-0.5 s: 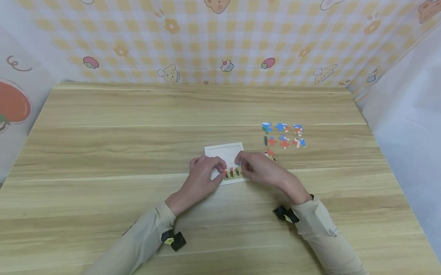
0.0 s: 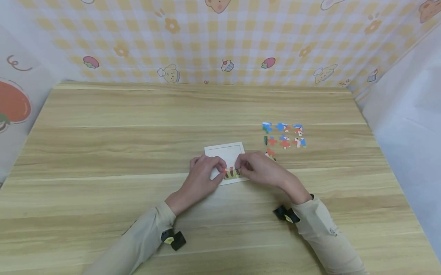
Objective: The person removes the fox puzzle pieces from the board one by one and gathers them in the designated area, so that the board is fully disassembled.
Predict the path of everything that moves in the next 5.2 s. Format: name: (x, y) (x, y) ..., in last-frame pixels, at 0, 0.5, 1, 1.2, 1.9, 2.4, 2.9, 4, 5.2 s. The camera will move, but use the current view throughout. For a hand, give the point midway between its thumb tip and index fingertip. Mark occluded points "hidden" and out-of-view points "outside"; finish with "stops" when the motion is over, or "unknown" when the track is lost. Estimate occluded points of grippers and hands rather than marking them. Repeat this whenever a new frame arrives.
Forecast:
puzzle piece with fox legs: (232, 173) (230, 174) (235, 169) (241, 167) (283, 152) (287, 156) (285, 156) (285, 157) (286, 162)
left hand: (222, 173) (219, 166) (214, 161) (212, 164) unknown
right hand: (237, 171) (236, 173) (243, 168) (249, 165) (291, 154) (294, 157) (293, 157) (293, 156) (296, 161)

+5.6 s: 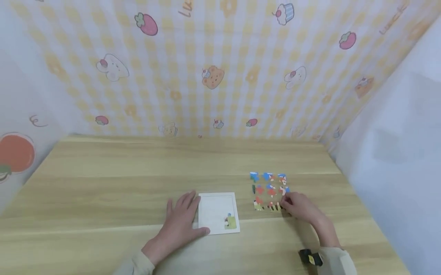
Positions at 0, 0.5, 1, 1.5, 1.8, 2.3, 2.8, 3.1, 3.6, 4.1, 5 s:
green corner puzzle piece: (230, 222) (230, 222) (230, 222) (233, 226) (234, 225) (233, 223) (235, 224) (235, 224) (246, 218) (274, 208) hidden
right hand: (281, 208) (260, 207) (230, 228) (233, 229) (231, 225) (231, 222) (233, 218) (233, 219) (245, 210) (278, 204) unknown

